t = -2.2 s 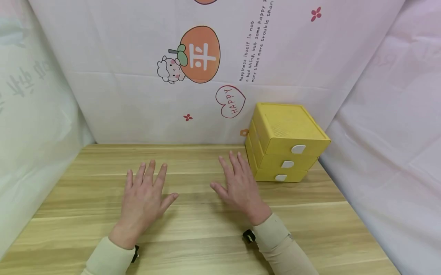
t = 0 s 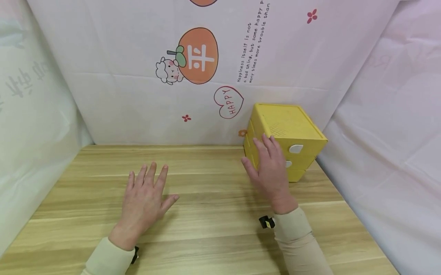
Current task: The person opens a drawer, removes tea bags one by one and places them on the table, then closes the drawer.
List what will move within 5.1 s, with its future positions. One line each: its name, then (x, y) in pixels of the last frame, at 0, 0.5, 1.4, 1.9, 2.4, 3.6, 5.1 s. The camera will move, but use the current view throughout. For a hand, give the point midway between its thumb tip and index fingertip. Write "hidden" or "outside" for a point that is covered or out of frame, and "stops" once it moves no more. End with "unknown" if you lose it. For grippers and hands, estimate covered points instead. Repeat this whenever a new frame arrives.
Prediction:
yellow three-drawer box: (283, 142) (283, 142) (283, 142) (283, 142) (283, 142) (281, 142) (273, 142)
yellow drawer with white handle: (295, 147) (295, 147) (295, 147) (295, 147) (295, 147) (294, 147) (284, 148)
right hand: (253, 149) (269, 140) (296, 125) (307, 117) (313, 113) (323, 121) (308, 130)

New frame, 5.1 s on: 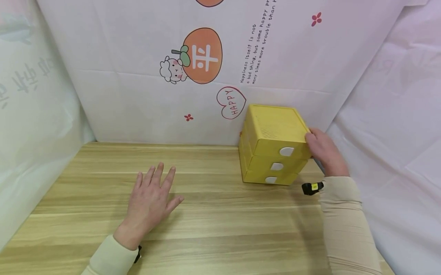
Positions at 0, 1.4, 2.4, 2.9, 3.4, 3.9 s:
yellow three-drawer box: (275, 144) (254, 145) (243, 145) (238, 146) (234, 146) (231, 146)
yellow drawer with white handle: (285, 150) (261, 150) (248, 151) (243, 152) (238, 152) (235, 152)
left hand: (183, 183) (183, 181) (181, 177) (185, 163) (194, 146) (202, 133)
right hand: (310, 132) (288, 130) (276, 129) (272, 129) (267, 129) (265, 128)

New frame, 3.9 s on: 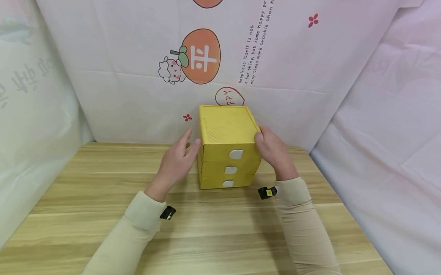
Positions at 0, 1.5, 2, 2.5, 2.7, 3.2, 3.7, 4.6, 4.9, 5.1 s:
yellow three-drawer box: (229, 146) (216, 146) (212, 146) (206, 145) stops
yellow drawer with white handle: (234, 152) (218, 153) (213, 153) (207, 151) (206, 152) (203, 151) stops
left hand: (200, 133) (193, 129) (188, 129) (182, 127) (181, 127) (179, 126) (181, 125) (184, 127) stops
right hand: (263, 128) (248, 130) (245, 130) (241, 129) (240, 131) (237, 131) (236, 133) (236, 129) stops

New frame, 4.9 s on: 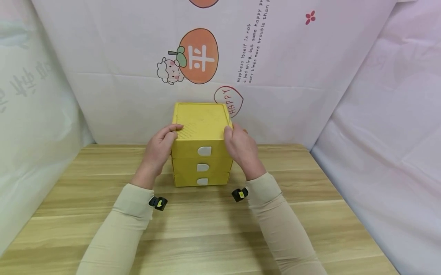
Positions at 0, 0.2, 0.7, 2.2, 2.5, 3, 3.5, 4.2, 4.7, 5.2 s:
yellow drawer with white handle: (203, 150) (203, 150) (203, 150) (204, 149) (203, 150) (204, 153) (204, 156) (204, 160) (205, 163) (205, 166)
right hand: (234, 127) (232, 127) (216, 131) (205, 150) (205, 152) (205, 157) (205, 160) (205, 168) (205, 174) (205, 179)

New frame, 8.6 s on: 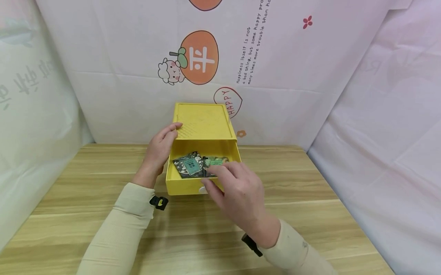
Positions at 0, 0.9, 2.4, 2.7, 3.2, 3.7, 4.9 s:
green and black tea bag: (216, 165) (216, 165) (216, 165) (210, 165) (208, 166) (208, 163) (212, 155)
right hand: (210, 175) (219, 149) (218, 172) (218, 174) (217, 174) (217, 173) (229, 155)

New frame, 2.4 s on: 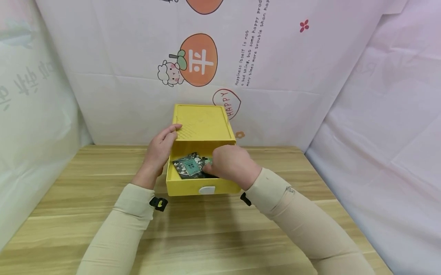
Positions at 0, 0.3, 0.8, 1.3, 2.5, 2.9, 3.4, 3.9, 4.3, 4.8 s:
green and black tea bag: (210, 166) (209, 166) (208, 166) (208, 163) (212, 155) (218, 139) (229, 128) (237, 126) (241, 126) (246, 126)
right hand: (218, 173) (217, 174) (217, 175) (216, 174) (228, 155) (230, 142) (240, 132) (246, 129) (250, 129) (255, 130)

